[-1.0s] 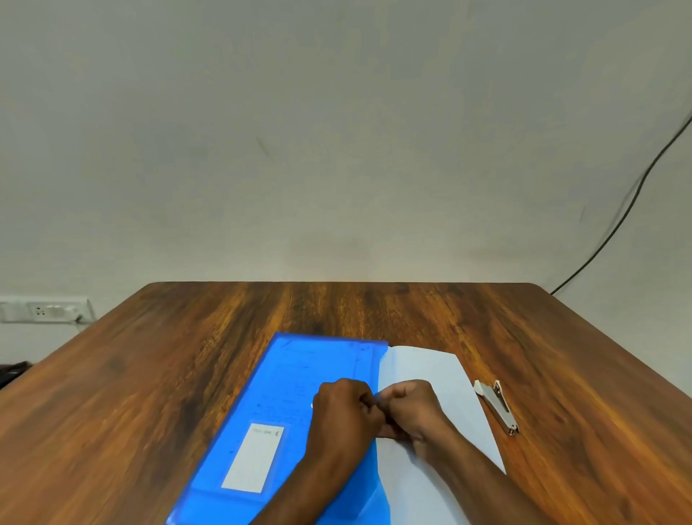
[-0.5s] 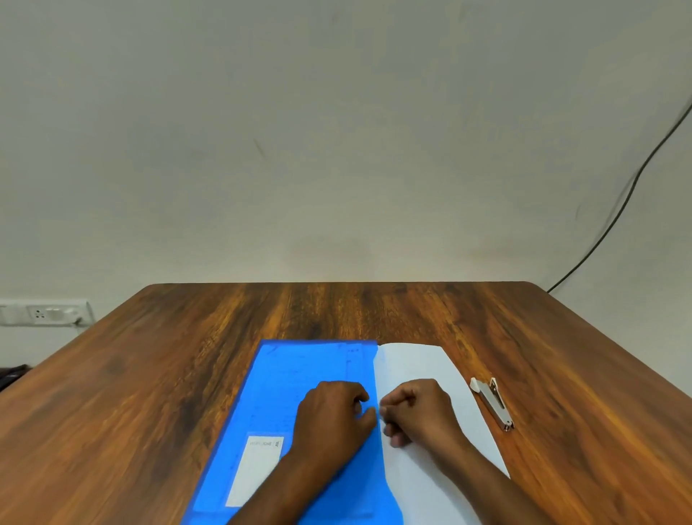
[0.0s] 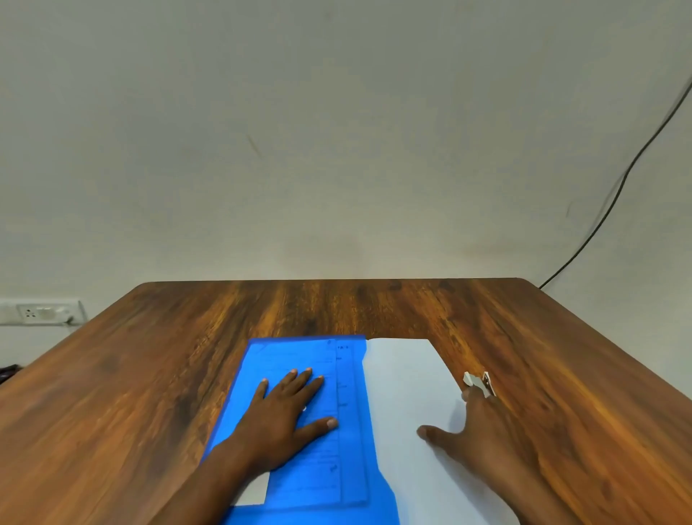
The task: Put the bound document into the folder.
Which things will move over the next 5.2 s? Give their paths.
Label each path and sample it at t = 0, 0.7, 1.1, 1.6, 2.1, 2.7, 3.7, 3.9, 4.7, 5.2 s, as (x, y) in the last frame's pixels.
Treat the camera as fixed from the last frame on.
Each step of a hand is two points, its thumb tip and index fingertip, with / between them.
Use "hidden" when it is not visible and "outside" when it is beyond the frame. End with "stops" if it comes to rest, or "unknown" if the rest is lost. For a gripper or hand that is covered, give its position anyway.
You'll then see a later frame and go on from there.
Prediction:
blue plastic folder with white flap: (330, 420) (316, 404) (317, 401) (322, 394) (325, 392) (323, 386) (322, 396) stops
left hand: (332, 419)/(321, 373) (327, 397)/(287, 405) (327, 383)/(299, 391) (282, 357)/(254, 338) (250, 349)/(243, 322) (242, 349)/(244, 344) (229, 350)/(245, 337) (259, 334)/(267, 331) (309, 373)/(318, 372) (313, 375)/(322, 374)
right hand: (411, 416)/(463, 383) (396, 402)/(428, 374) (394, 369)/(403, 354) (387, 348)/(386, 333) (394, 331)/(398, 305) (382, 308)/(385, 299) (322, 370)/(318, 368) (323, 371)/(322, 370) (332, 371)/(323, 372) (338, 375)/(324, 377)

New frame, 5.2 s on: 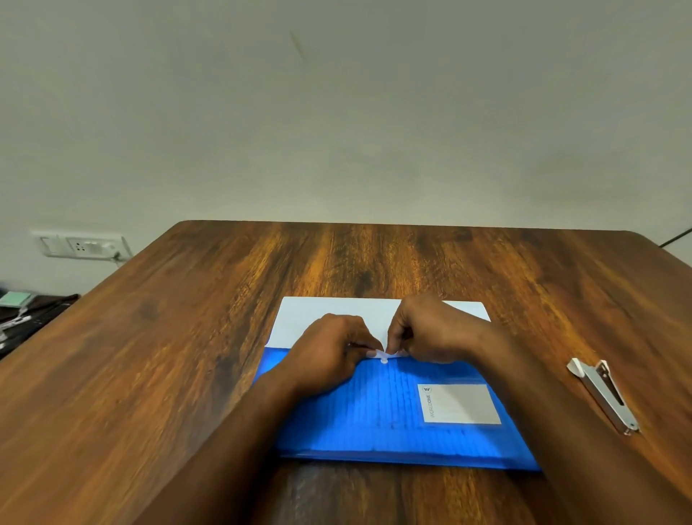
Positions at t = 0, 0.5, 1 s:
left hand: (374, 345)/(385, 343) (372, 358)/(391, 353) (378, 371)/(385, 355)
right hand: (404, 348)/(387, 348) (410, 358)/(387, 358) (397, 378)/(389, 361)

